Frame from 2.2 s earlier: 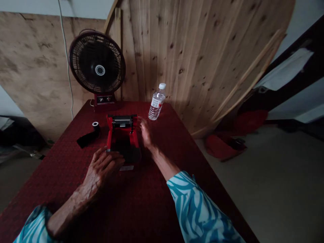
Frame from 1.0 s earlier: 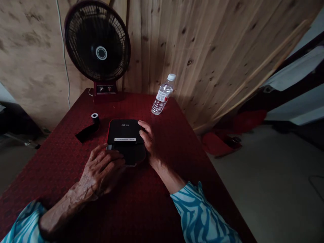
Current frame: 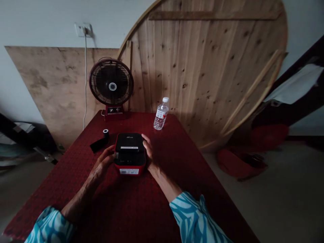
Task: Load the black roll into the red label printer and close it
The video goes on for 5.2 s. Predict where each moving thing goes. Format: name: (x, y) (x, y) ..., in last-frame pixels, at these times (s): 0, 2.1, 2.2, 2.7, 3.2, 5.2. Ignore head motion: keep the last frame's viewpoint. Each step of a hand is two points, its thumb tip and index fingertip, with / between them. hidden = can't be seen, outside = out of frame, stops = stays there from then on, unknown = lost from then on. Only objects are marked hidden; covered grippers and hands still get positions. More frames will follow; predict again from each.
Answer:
left hand: (116, 154)/(116, 146) (117, 154)/(120, 143) (117, 154)/(120, 144) (119, 156)/(121, 142) (125, 164)/(127, 163) (98, 128)/(99, 126)

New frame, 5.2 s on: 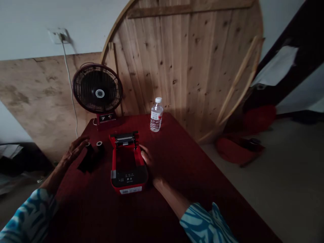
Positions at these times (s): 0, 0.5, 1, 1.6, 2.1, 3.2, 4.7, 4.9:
red label printer with black lid: (128, 165) (127, 164) (127, 163) (125, 158) (127, 164) (128, 163) (129, 168) (129, 168)
black roll with white core: (100, 147) (99, 147) (115, 158) (125, 158) hidden hidden hidden hidden
left hand: (89, 143)/(90, 140) (101, 146)/(99, 143) (115, 163)/(116, 152) (121, 165)/(127, 151) (123, 159)/(133, 158) (120, 187)/(126, 186) (111, 168)/(115, 157) (113, 173)/(116, 158)
right hand: (141, 151)/(137, 146) (141, 151)/(137, 146) (140, 150)/(137, 145) (141, 150)/(137, 145) (141, 150)/(137, 146) (142, 136)/(137, 132) (143, 154)/(139, 146) (142, 155)/(139, 147)

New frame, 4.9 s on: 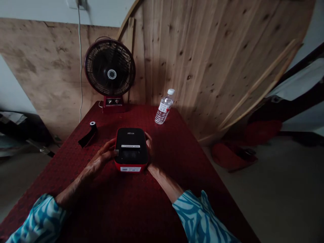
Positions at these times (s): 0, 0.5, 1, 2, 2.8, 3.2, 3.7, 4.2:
black roll with white core: hidden hidden hidden hidden (107, 122) (106, 127) stops
black roll with white core: (94, 128) (94, 128) (94, 128) (94, 128) hidden hidden (93, 128) (82, 119)
left hand: (117, 151)/(120, 139) (118, 151)/(120, 139) (119, 141)/(119, 133) (133, 145)/(133, 149) (107, 125)/(109, 119) (106, 128)/(106, 126) (92, 127)/(91, 123) (83, 122)/(85, 120)

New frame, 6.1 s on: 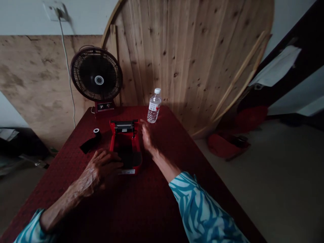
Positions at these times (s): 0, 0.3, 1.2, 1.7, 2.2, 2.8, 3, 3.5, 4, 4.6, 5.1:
black roll with white core: hidden hidden hidden hidden hidden hidden hidden hidden (123, 143) (86, 136) hidden
left hand: (116, 169)/(123, 167) (116, 169)/(123, 166) (109, 160)/(117, 151) (111, 154)/(113, 145) (110, 155)/(113, 145) (113, 144)/(117, 142) (121, 141)/(128, 140) (126, 148)/(130, 150) (116, 147)/(125, 140) (87, 135)/(85, 133) (96, 134)/(97, 131)
right hand: (143, 123)/(137, 120) (139, 124)/(135, 130) (138, 141)/(138, 134) (141, 142)/(138, 137) stops

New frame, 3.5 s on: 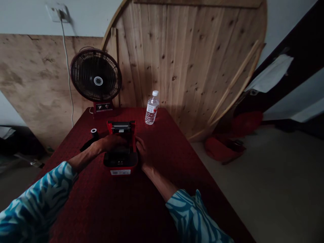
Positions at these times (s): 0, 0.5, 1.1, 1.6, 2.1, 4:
black roll with white core: hidden (119, 143) (83, 135) hidden hidden (81, 135)
left hand: (123, 148)/(127, 151) (112, 147)/(121, 140) (84, 135)/(83, 132) (94, 134)/(95, 131) unknown

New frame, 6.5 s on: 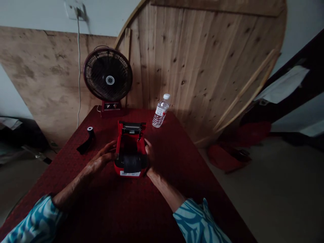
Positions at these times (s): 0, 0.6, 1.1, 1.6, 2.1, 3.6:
black roll with white core: hidden hidden (116, 127) (106, 130) stops
black roll with white core: (91, 132) (91, 132) (91, 132) (91, 132) (91, 132) (129, 142)
left hand: (116, 153)/(118, 140) (131, 150)/(135, 150) (112, 133)/(120, 122) (108, 130)/(106, 127) (90, 126)/(90, 123) (126, 147)/(132, 151)

